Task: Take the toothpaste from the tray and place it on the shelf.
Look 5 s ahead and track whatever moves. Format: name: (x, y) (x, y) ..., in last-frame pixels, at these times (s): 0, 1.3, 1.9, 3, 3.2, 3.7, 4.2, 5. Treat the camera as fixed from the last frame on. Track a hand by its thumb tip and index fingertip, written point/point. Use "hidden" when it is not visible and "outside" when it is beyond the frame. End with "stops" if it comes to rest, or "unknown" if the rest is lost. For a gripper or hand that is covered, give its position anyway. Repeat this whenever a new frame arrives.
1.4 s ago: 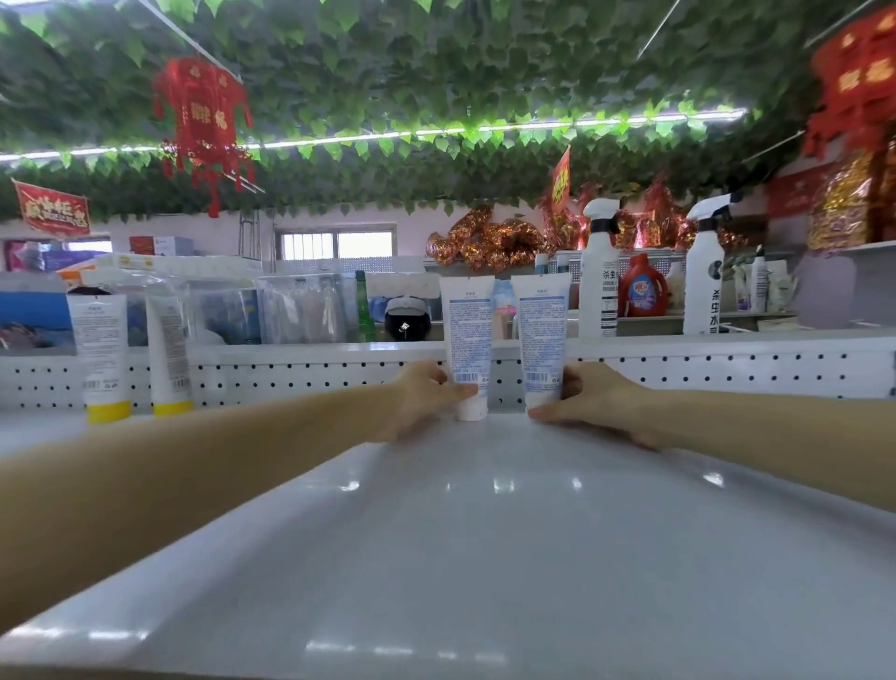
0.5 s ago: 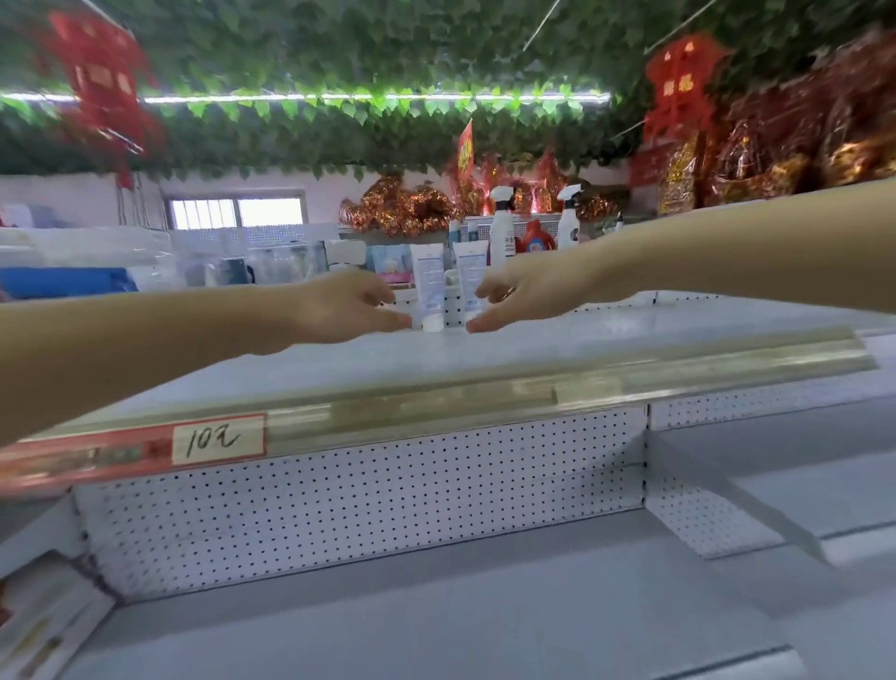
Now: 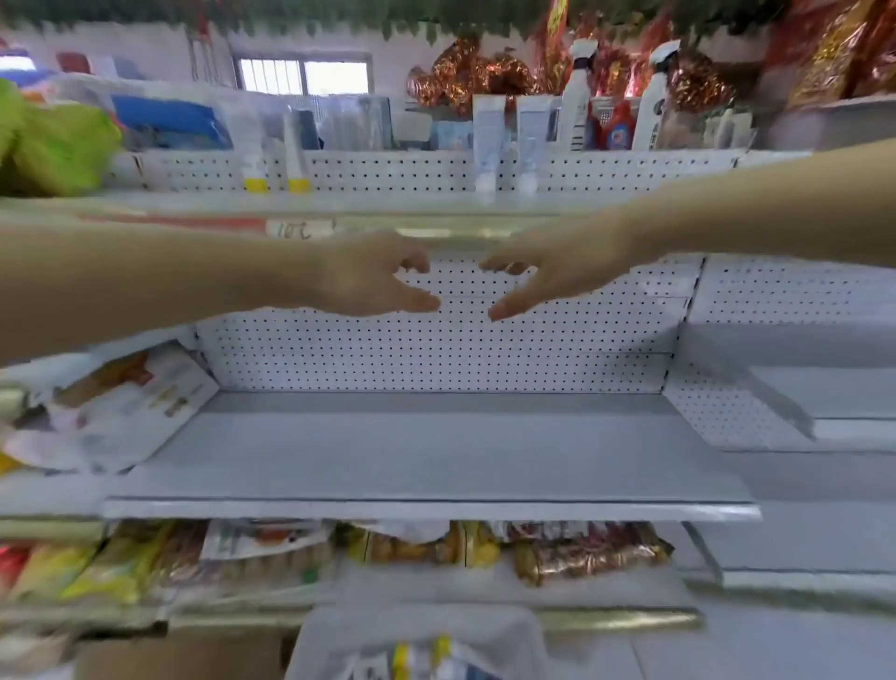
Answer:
white tube with yellow cap: hidden outside outside outside outside outside (332, 665) (318, 483)
white tube with yellow cap: hidden outside outside outside outside outside (397, 670) (367, 503)
left hand: (448, 294)/(434, 262) outside outside outside outside outside (330, 673)/(345, 679) (314, 530)/(334, 502)
right hand: (477, 309)/(474, 262) outside outside outside outside outside (415, 673)/(391, 677) (335, 549)/(357, 503)

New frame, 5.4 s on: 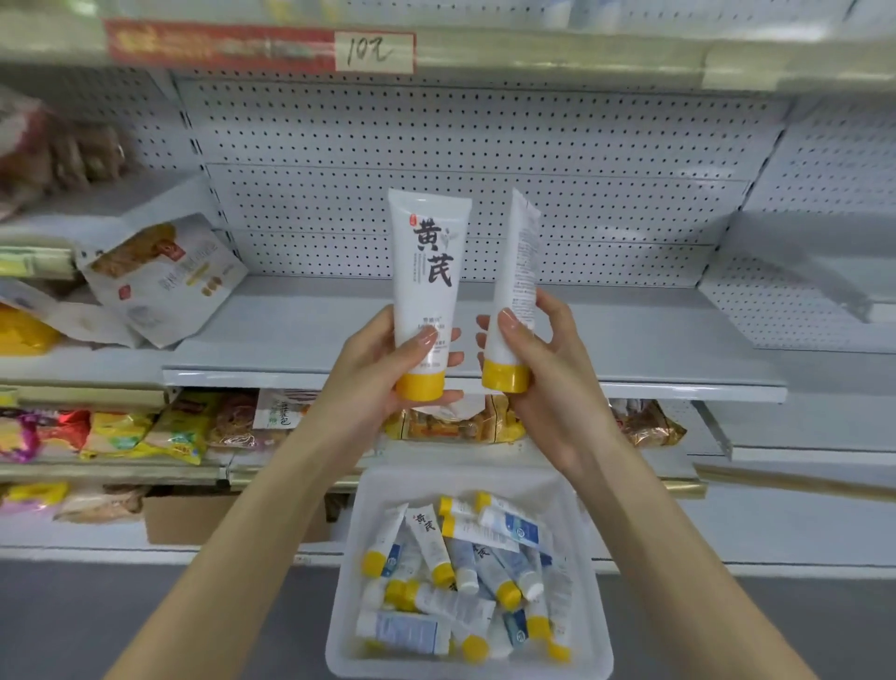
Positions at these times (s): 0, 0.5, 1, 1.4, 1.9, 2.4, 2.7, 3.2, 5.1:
white tube with yellow cap: (426, 294) (362, 241) outside outside outside outside outside outside outside
white tube with yellow cap: (514, 292) (462, 242) (379, 2) outside outside outside outside outside outside
left hand: (435, 337)/(447, 309) (371, 270)/(389, 254) (218, 4)/outside outside outside outside outside outside (299, 14)/(316, 10)
right hand: (499, 319)/(510, 285) (465, 276)/(461, 235) (371, 34)/outside outside outside outside outside outside outside

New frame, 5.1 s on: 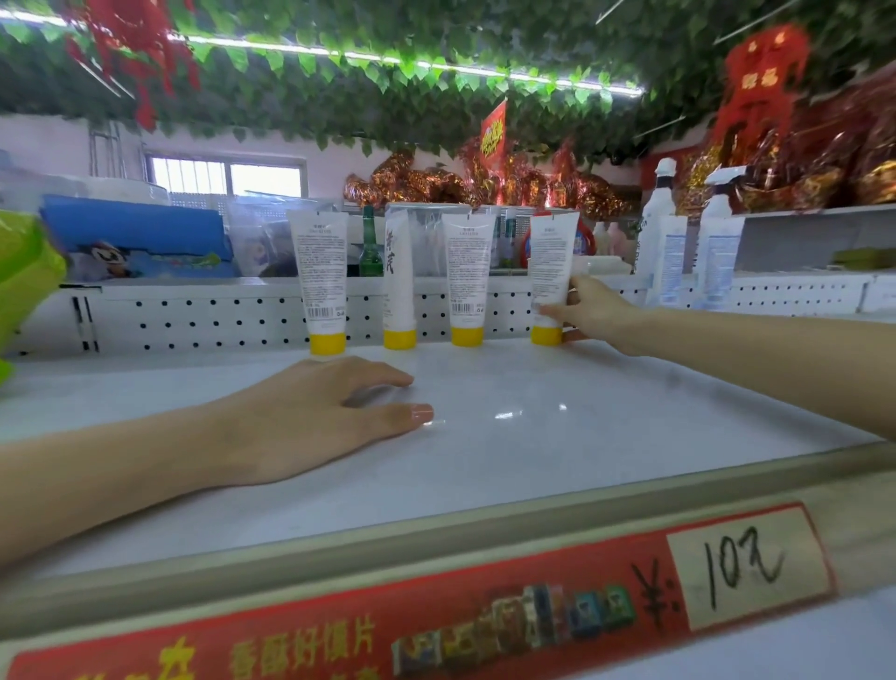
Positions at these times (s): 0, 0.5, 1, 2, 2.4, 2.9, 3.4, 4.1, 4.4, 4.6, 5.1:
right hand: (537, 307)/(541, 285) (532, 305)/(535, 303) (595, 317)/(583, 272) unknown

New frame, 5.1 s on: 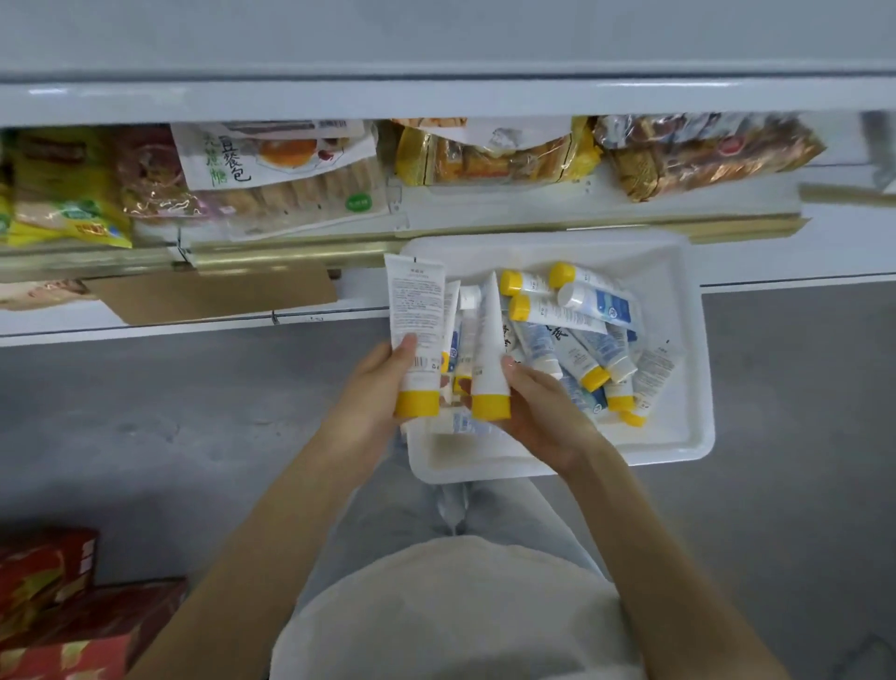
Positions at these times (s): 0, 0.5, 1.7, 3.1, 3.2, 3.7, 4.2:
white tube with yellow cap: (416, 335) (879, 192) hidden hidden hidden hidden hidden
white tube with yellow cap: (490, 348) (763, 149) hidden hidden hidden hidden hidden
left hand: (415, 336)/(435, 330) (633, 224)/(644, 192) unknown
right hand: (499, 358)/(471, 362) outside/(689, 170) unknown

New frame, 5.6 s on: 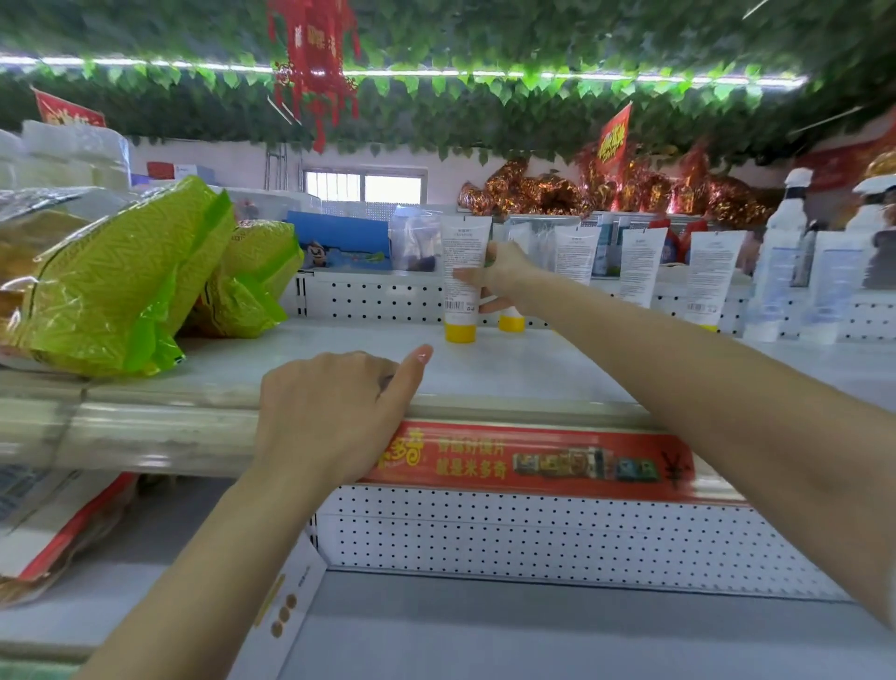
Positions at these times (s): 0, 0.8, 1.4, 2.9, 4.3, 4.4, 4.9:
left hand: (430, 349)/(376, 400) (431, 352)/(389, 377) (739, 385)/(637, 361) outside outside outside outside
right hand: (455, 273)/(461, 262) (488, 306)/(515, 303) (792, 473)/(716, 361) outside outside outside outside

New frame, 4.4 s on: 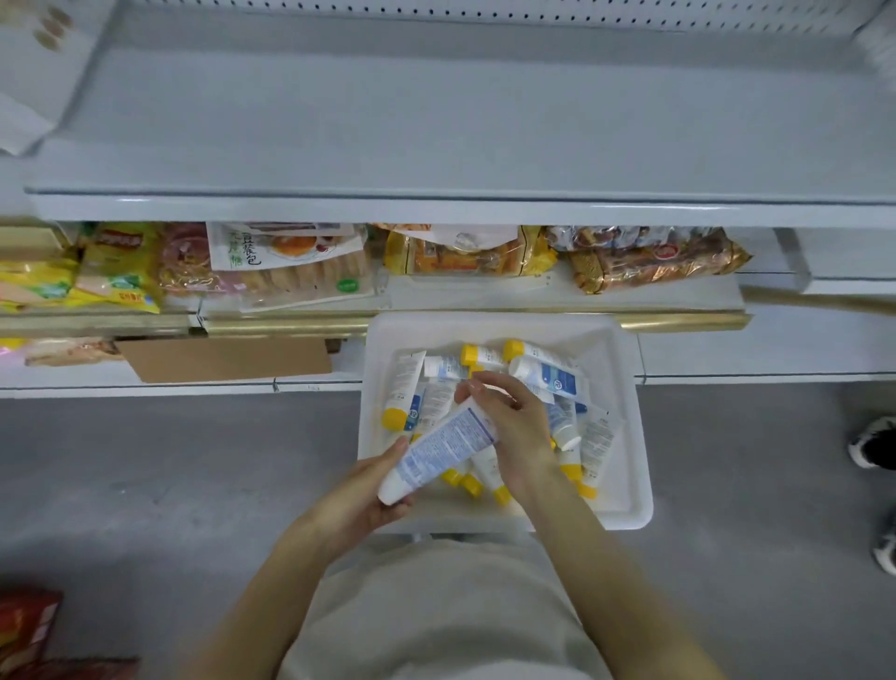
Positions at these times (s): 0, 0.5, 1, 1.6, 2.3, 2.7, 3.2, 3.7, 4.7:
white and blue tube with white cap: (438, 450) (443, 438) (424, 451) (341, 437) (334, 465) (340, 464) (405, 339) hidden hidden
white tube with yellow cap: (479, 447) (479, 447) (479, 447) (479, 447) (470, 443) (470, 442) (488, 353) outside hidden
left hand: (409, 439)/(426, 460) (435, 454)/(426, 450) (412, 464)/(419, 469) (328, 454)/(350, 465) (313, 466)/(336, 485) (315, 463)/(338, 482) (392, 359)/(429, 376) unknown
right hand: (467, 387)/(470, 380) (449, 406)/(436, 409) (434, 424)/(425, 427) (498, 464)/(497, 474) (456, 469)/(482, 482) (451, 469)/(476, 476) (495, 390)/(456, 390) unknown

